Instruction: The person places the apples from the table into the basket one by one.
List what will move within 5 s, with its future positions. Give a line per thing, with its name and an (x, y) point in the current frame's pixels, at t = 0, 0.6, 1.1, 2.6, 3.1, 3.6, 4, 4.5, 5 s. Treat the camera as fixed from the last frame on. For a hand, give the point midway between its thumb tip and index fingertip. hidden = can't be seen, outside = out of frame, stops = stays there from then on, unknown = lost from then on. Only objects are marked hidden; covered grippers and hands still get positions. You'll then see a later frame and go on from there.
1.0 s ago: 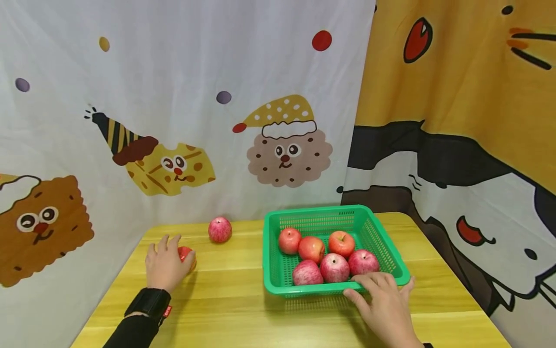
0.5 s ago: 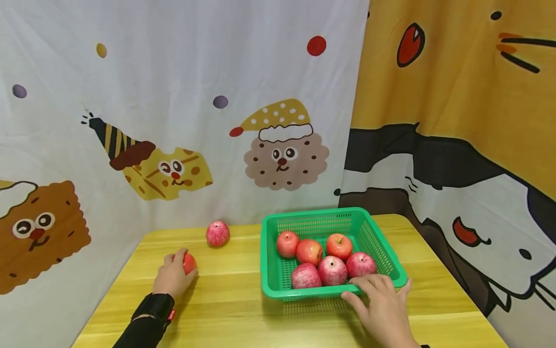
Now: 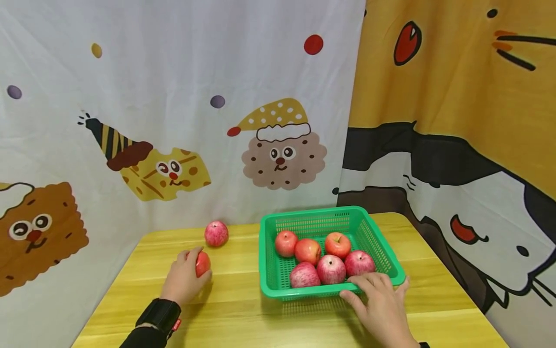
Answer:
red-orange apple: (200, 264) (272, 256) (293, 265) (287, 264) stops
left hand: (206, 259) (280, 252) (302, 262) (298, 272) (298, 272) (297, 269) (295, 265) (291, 256) (283, 241)

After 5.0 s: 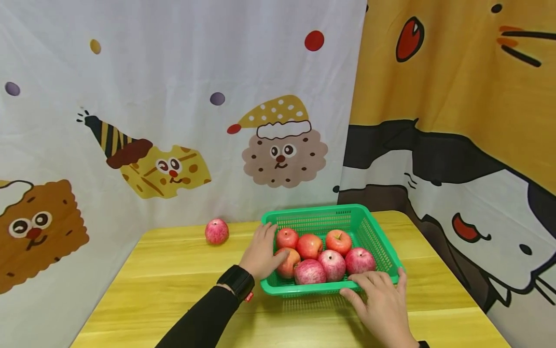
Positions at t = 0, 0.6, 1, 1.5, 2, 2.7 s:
left hand: (284, 239) (284, 235) (285, 237) (285, 239) (279, 224) (223, 230)

